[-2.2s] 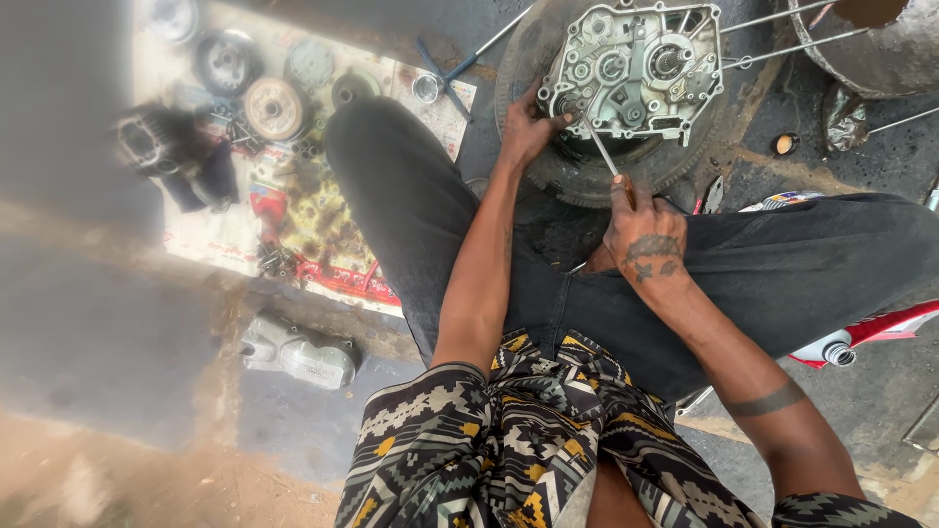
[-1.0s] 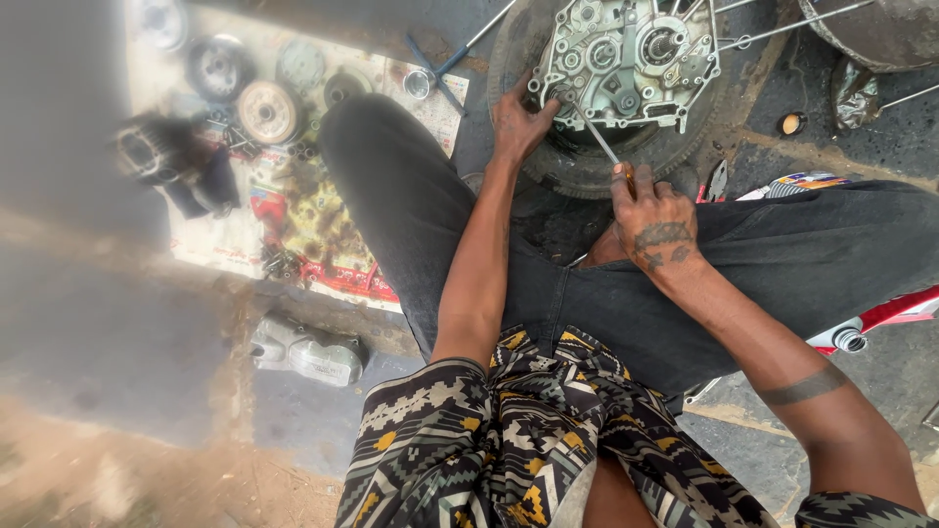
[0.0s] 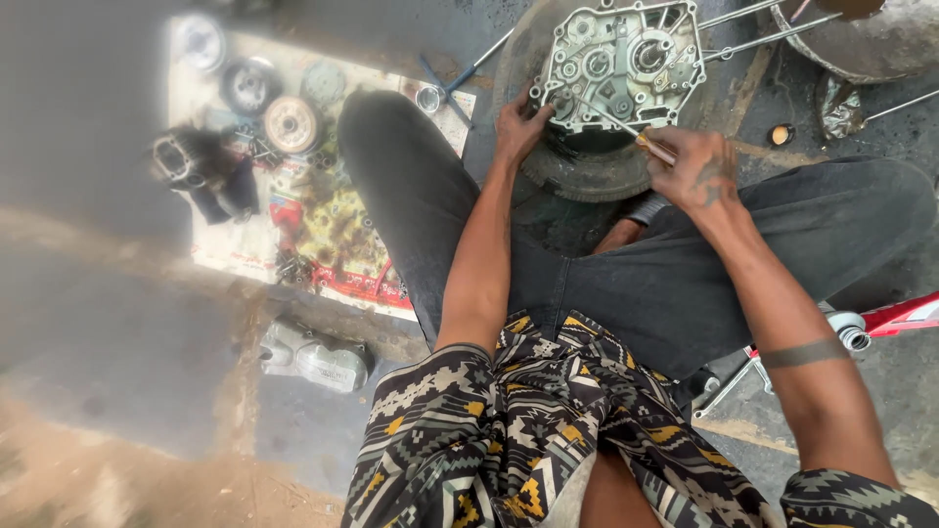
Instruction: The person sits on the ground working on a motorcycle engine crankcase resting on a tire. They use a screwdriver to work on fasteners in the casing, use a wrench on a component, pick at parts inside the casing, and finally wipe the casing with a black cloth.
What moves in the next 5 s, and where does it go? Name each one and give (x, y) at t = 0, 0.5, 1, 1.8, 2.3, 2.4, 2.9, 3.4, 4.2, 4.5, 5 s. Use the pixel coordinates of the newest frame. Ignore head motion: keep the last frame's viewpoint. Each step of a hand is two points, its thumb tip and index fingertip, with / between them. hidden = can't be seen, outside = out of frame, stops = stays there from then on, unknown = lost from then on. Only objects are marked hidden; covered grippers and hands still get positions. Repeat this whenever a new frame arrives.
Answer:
metal engine crankcase with long studs: (622, 66) (622, 64) (623, 64) (626, 64) (629, 65) (629, 65) (629, 65) (620, 64) (604, 63) (599, 68) (601, 74)
screwdriver with amber handle: (634, 133) (628, 160) (626, 164) (613, 176) (589, 231) stops
left hand: (552, 101)/(532, 74) (552, 102)/(532, 74) (551, 105)/(531, 73) (557, 100)/(542, 73) (553, 88)/(552, 87) (551, 82)/(548, 91) (560, 105)/(570, 94) (572, 124)/(567, 63) (594, 117)/(525, 113) (593, 125)/(506, 94) (586, 132)/(513, 94)
right hand: (654, 155)/(647, 131) (640, 174)/(639, 152) (642, 181)/(641, 155) (635, 199)/(631, 172) (611, 231)/(596, 215) (609, 222)/(605, 206) (616, 156)/(619, 148) (662, 51)/(657, 40) (628, 48)/(659, 42) (633, 54)/(653, 48) (626, 58)/(665, 61)

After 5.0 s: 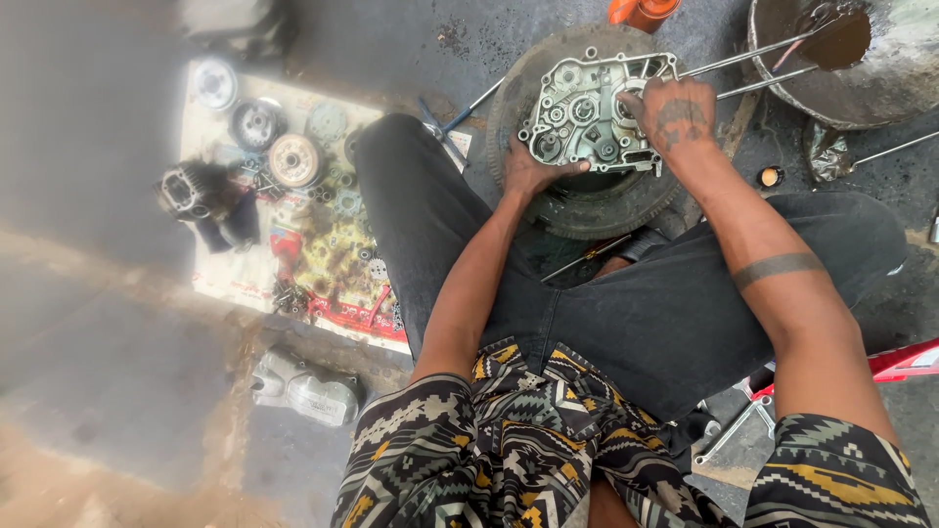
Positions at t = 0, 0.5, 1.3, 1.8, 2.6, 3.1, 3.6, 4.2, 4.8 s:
metal engine crankcase with long studs: (599, 114) (604, 112) (610, 123) (607, 130) (606, 104) (609, 112) (621, 97) stops
black cloth: (690, 431) (690, 431) (690, 431) (690, 431) (690, 431) (690, 431) (690, 431) (692, 408) (737, 292)
left hand: (584, 167)/(516, 130) (528, 170)/(505, 126) (520, 117)/(572, 129) (521, 134)/(547, 127) (512, 113)/(537, 109) (510, 116)/(531, 129) (617, 208)/(597, 211) (648, 171)/(632, 174) (700, 333)/(728, 301)
right hand: (621, 101)/(657, 104) (704, 19)/(708, 55) (721, 59)/(720, 84) (713, 76)/(719, 95) (723, 77)/(726, 92) (742, 61)/(755, 89) outside (665, 406)/(687, 423) (747, 280)/(785, 272)

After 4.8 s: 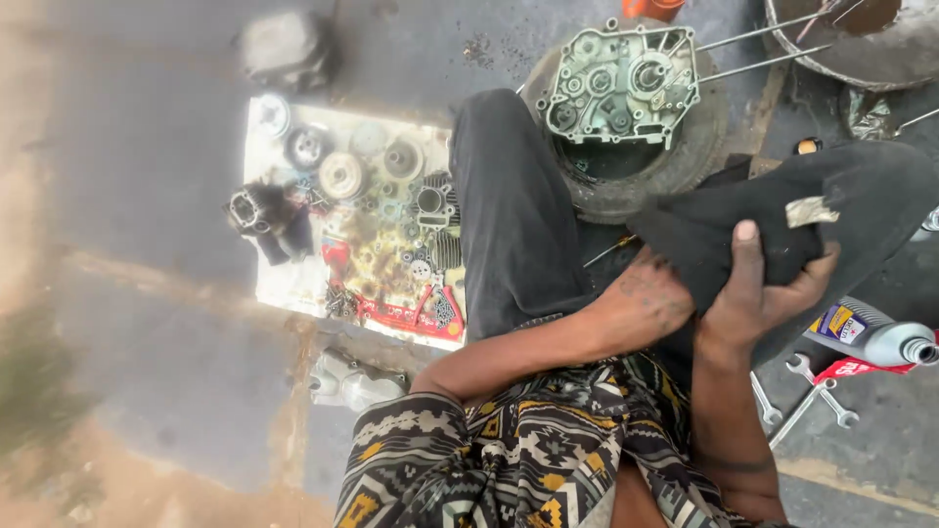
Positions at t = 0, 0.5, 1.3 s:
black cloth: (726, 232) (631, 204) (603, 66)
left hand: (705, 290)/(731, 255) (641, 273)/(648, 243) (461, 360)/(458, 351)
right hand: (746, 228)/(786, 216) (630, 187)/(637, 177) (583, 114)/(566, 85)

